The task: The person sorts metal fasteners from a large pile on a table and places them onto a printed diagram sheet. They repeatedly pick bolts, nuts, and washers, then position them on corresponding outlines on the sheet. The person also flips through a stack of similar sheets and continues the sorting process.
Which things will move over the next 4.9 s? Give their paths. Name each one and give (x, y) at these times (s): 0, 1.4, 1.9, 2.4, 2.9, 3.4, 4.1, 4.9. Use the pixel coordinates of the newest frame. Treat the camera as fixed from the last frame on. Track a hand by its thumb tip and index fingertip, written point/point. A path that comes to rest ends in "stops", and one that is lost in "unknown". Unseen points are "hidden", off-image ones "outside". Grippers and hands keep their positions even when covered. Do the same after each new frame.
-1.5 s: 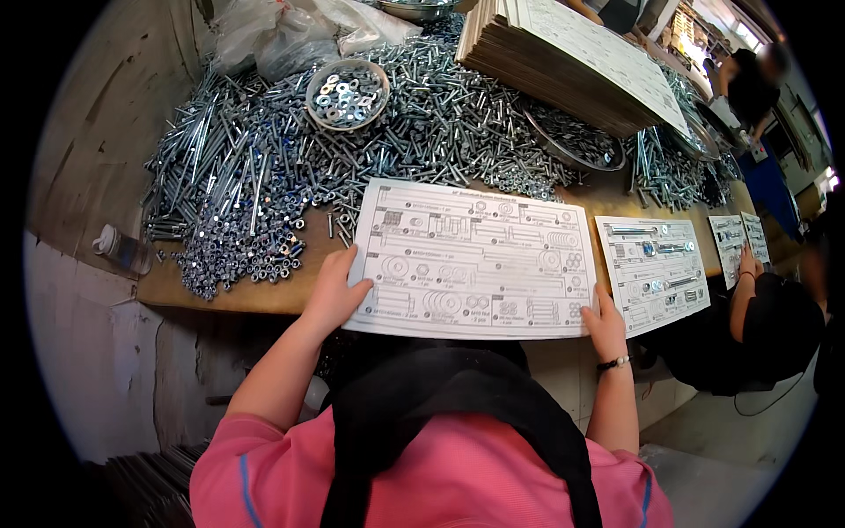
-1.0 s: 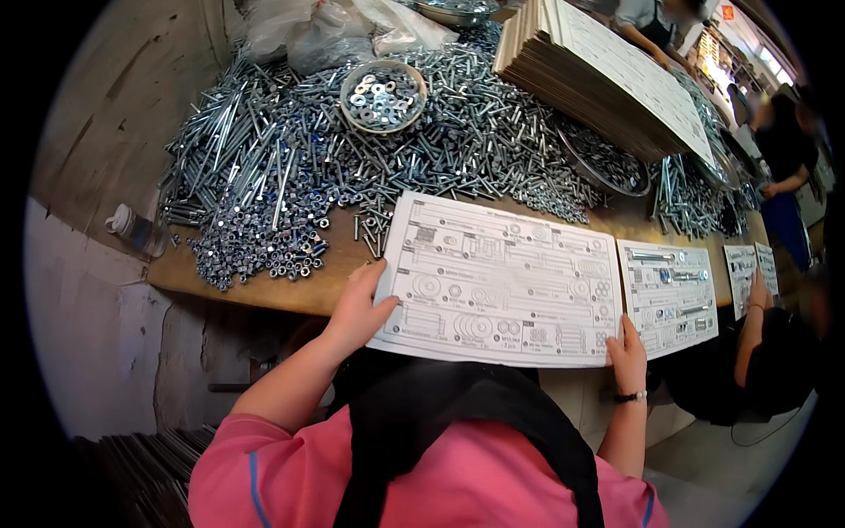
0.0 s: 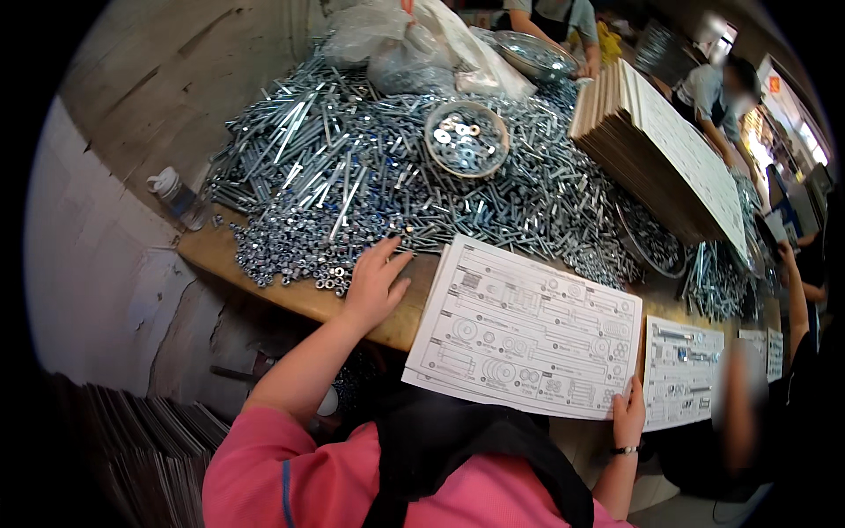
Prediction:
few printed diagram sheets: (687, 156) (687, 156) (687, 156) (687, 156) (672, 145) (671, 138) (686, 138) (675, 138)
left hand: (405, 281)/(407, 254) (356, 419)/(345, 396) (136, 454)/(98, 432) (435, 334)/(458, 293) (608, 94)/(582, 71) (609, 90)/(589, 83) (618, 74)/(615, 84) (613, 63)/(597, 75)
right hand: (616, 400)/(632, 379) (559, 367)/(561, 344) (517, 361)/(513, 337) (700, 229)/(727, 209) (742, 220)/(732, 224) (724, 209)/(723, 207) (747, 210)/(743, 206) (726, 222)/(722, 220)

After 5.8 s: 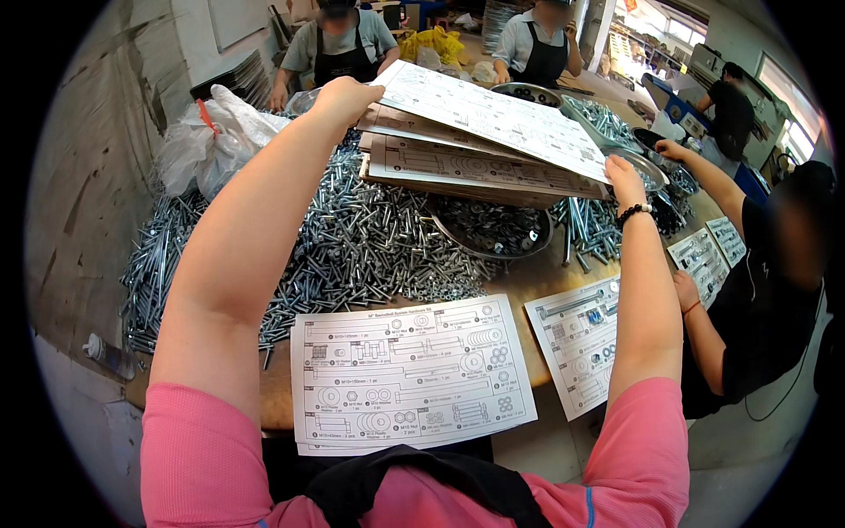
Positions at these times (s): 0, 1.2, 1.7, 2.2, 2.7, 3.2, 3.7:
few printed diagram sheets: (491, 119) (407, 131) (339, 247) (352, 225) (377, 295) (389, 302) (393, 352)
left hand: (381, 92)/(373, 105) outside outside (93, 123)/(96, 107) (247, 359)/(246, 336) (277, 339)/(277, 317) (319, 308)/(324, 282)
right hand: (607, 158)/(608, 156) (584, 103)/(579, 65) (474, 193)/(434, 170) (472, 184)/(448, 151) (490, 313)/(481, 278) (471, 366)/(454, 338) (475, 422)/(448, 418)

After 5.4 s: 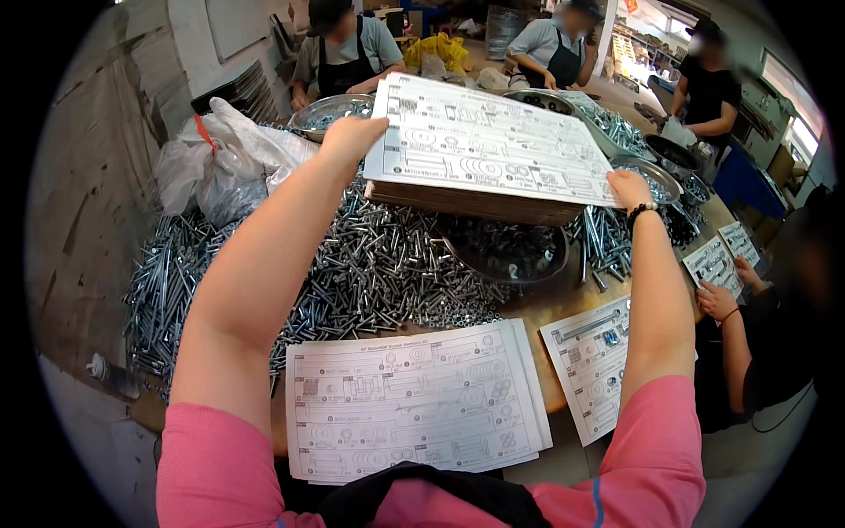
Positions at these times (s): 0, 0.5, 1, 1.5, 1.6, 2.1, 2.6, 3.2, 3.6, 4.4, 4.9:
thick stack of printed diagram sheets: (488, 139) (464, 156) (398, 367) (401, 363) (396, 339) (402, 408) (386, 373) (395, 401) (402, 414) stops
left hand: (385, 123)/(386, 136) (319, 169)/(316, 136) (281, 391)/(263, 354) (306, 383)/(288, 345) (294, 378)/(272, 337) (301, 416)/(295, 397) (270, 400)/(248, 361) (287, 430)/(271, 396) (304, 425)/(290, 396) unknown
right hand: (605, 175)/(605, 178) (624, 198)/(619, 182) (544, 368)/(546, 348) (541, 351)/(559, 316) (549, 343)/(571, 307) (525, 380)/(536, 356) (555, 369)/(574, 328) (548, 383)/(553, 355) (516, 388)/(527, 378) (441, 377)/(440, 341) (394, 323)/(400, 316)

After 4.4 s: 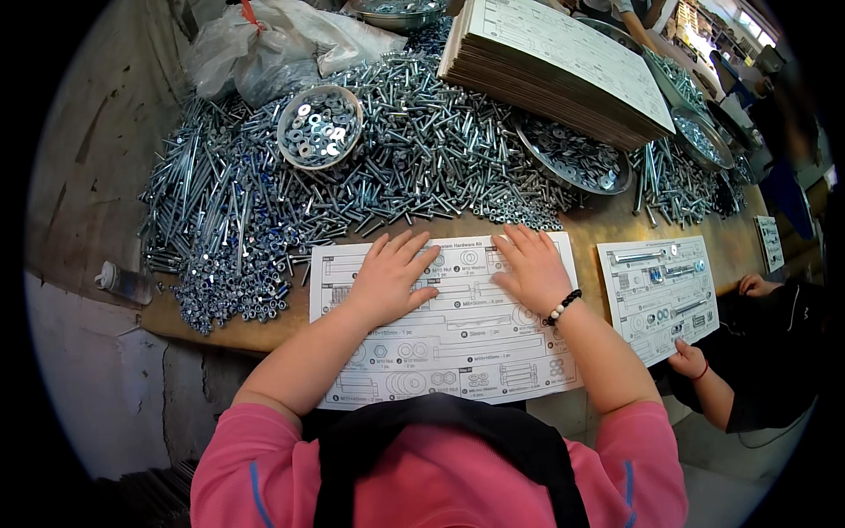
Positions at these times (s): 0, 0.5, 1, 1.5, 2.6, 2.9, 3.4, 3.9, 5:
bunch of short silver bolts: hidden hidden hidden (522, 234) (519, 373) stops
right hand: (495, 276)/(500, 237) (449, 213)/(456, 207) (451, 208)/(458, 207) (522, 238)/(514, 230) (524, 385)/(535, 378) (555, 375)/(549, 342) (594, 364)/(569, 326) (592, 243)/(588, 236) (565, 232)/(563, 227)

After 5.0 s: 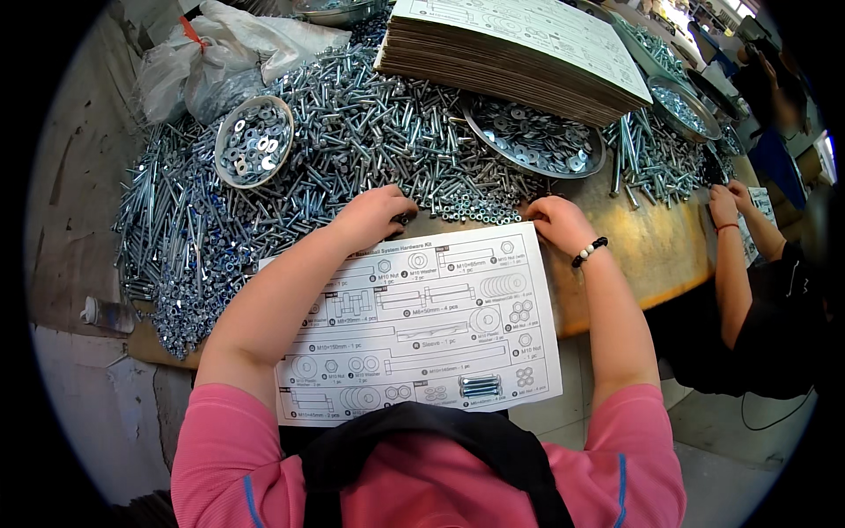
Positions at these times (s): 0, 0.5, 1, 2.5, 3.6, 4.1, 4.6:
bunch of small silver nuts: hidden (538, 213) (548, 270) (527, 377) stops
left hand: (399, 229)/(413, 212) (398, 226)/(406, 218) (434, 246)/(439, 235) (512, 378)/(524, 354) (378, 166)/(390, 139) (312, 204)/(318, 189) (289, 225)/(288, 210)
right hand: (535, 223)/(532, 217) (541, 214)/(535, 207) (549, 275)/(550, 266) (542, 374)/(546, 357) (419, 149)/(411, 140) (395, 161)/(391, 157) (320, 203)/(310, 200)

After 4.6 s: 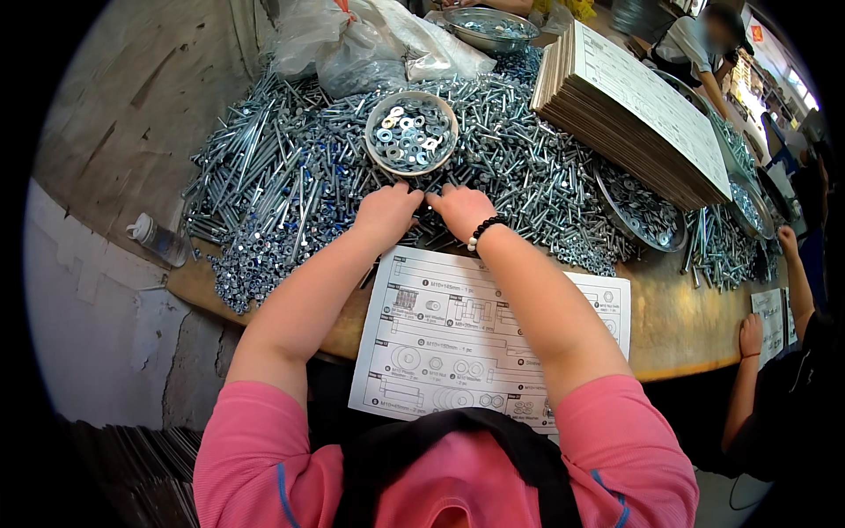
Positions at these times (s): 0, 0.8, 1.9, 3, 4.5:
pair of silver bolts: hidden (391, 205) (509, 314) (522, 316) (523, 317)
pair of silver bolts: hidden (433, 207) (545, 274) (562, 320) (560, 323)
left hand: (410, 221)/(412, 207) (399, 215)/(397, 200) (498, 320)/(504, 307) (510, 323)/(513, 308) (447, 304)/(448, 280)
right hand: (445, 210)/(434, 204) (448, 218)/(446, 216) (549, 277)/(549, 274) (564, 329)/(571, 313) (533, 291)/(538, 277)

